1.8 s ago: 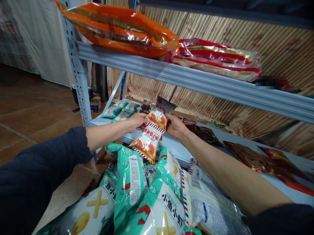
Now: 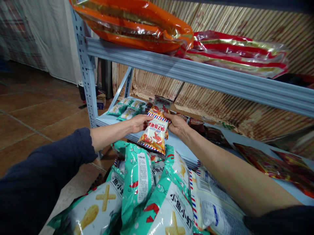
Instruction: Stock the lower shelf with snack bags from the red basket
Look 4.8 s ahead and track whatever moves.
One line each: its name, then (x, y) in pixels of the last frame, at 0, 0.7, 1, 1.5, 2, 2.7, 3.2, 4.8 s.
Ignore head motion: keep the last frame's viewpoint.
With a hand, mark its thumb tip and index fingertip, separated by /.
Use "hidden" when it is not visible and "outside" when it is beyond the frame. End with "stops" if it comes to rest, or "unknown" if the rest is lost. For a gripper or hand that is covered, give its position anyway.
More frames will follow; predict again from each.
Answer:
orange and white shrimp snack twin pack: (158, 123) (157, 123) (158, 122) (160, 119) (159, 119) (156, 122) (154, 122) (145, 116)
left hand: (154, 119)/(156, 118) (155, 127)/(158, 123) (153, 130)/(157, 123) (153, 129)/(156, 126) (148, 140)/(152, 133) (151, 125)/(152, 126) (149, 126)/(150, 125) (144, 112)/(146, 114)
right hand: (163, 114)/(163, 111) (163, 115)/(164, 111) (164, 115)/(165, 111) (167, 114)/(168, 109) (166, 114)/(166, 110) (162, 117)/(163, 111) (161, 116)/(161, 112) (151, 119)/(153, 116)

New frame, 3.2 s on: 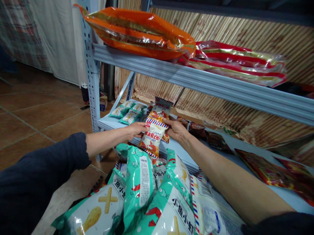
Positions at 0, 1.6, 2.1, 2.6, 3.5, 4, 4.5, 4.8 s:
orange and white shrimp snack twin pack: (156, 126) (146, 119) (148, 121) (146, 118) (147, 117) stops
left hand: (150, 130)/(152, 128) (146, 116)/(147, 117) (146, 115)/(150, 117) (143, 112)/(145, 112) (145, 113)/(144, 112) (145, 110)/(147, 111) (146, 112)/(147, 111) (146, 113)/(148, 112)
right hand: (162, 120)/(162, 116) (153, 123)/(155, 120) (150, 129)/(150, 125) (155, 138)/(153, 134) (157, 143)/(153, 132) stops

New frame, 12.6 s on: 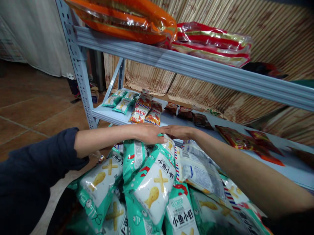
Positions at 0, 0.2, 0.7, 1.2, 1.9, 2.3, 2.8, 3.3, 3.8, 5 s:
teal and white cracker snack twin pack: (160, 163) (160, 163) (161, 161) (160, 160) (161, 155) (160, 142) (165, 142) (166, 140) (168, 141) (169, 141)
left hand: (166, 141)/(168, 137) (166, 145)/(165, 142) (162, 145)/(164, 140) (160, 143)/(166, 141) (162, 136)/(170, 134) (157, 121)/(163, 119) (165, 122)/(167, 116) (164, 128)/(166, 131) (165, 136)/(171, 132) (166, 127)/(169, 126)
right hand: (160, 132)/(153, 133) (160, 129)/(154, 131) (169, 127)/(164, 129) (171, 137)/(165, 134) (169, 132)/(164, 141) (171, 124)/(163, 132) unknown

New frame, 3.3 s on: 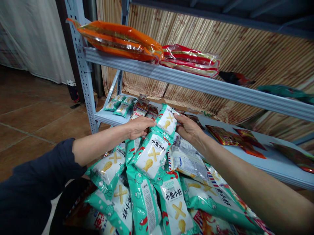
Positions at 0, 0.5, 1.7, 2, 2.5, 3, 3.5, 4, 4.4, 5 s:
teal and white cracker snack twin pack: (160, 136) (161, 136) (162, 137) (162, 137) (159, 131) (158, 130) (154, 124) (154, 122) (152, 120) (151, 122)
left hand: (158, 125)/(159, 128) (159, 132)/(163, 129) (159, 125)/(162, 125) (158, 124)/(161, 125) (154, 118)/(158, 119) (153, 117)/(155, 119) (148, 111)/(149, 112) (150, 111)/(153, 110) (150, 114)/(152, 111) (150, 116)/(150, 110)
right hand: (173, 115)/(173, 114) (173, 112)/(175, 110) (169, 110)/(167, 110) (169, 110)/(166, 112) (161, 125)/(161, 121) (161, 125)/(160, 121) (160, 141)/(154, 131) (160, 146)/(155, 130) (159, 146)/(156, 132) (157, 147)/(157, 131)

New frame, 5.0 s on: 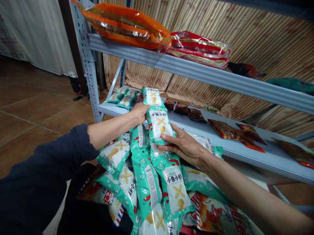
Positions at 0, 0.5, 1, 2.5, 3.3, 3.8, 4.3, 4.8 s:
teal and white cracker snack twin pack: (156, 113) (153, 110) (153, 111) (167, 124) (166, 128) (168, 126) (169, 124) (168, 118)
left hand: (155, 107)/(155, 101) (151, 106)/(150, 101) (154, 105)/(153, 103) (159, 102)/(159, 104) (155, 97)/(154, 99) (158, 108)/(157, 106) (161, 109)/(161, 109) (167, 124)/(166, 120)
right hand: (162, 135)/(162, 121) (160, 130)/(159, 116) (152, 127)/(156, 108) (170, 124)/(167, 124) (170, 131)/(168, 130) (171, 126)/(168, 125) (172, 124)/(170, 122) (172, 119)/(168, 116)

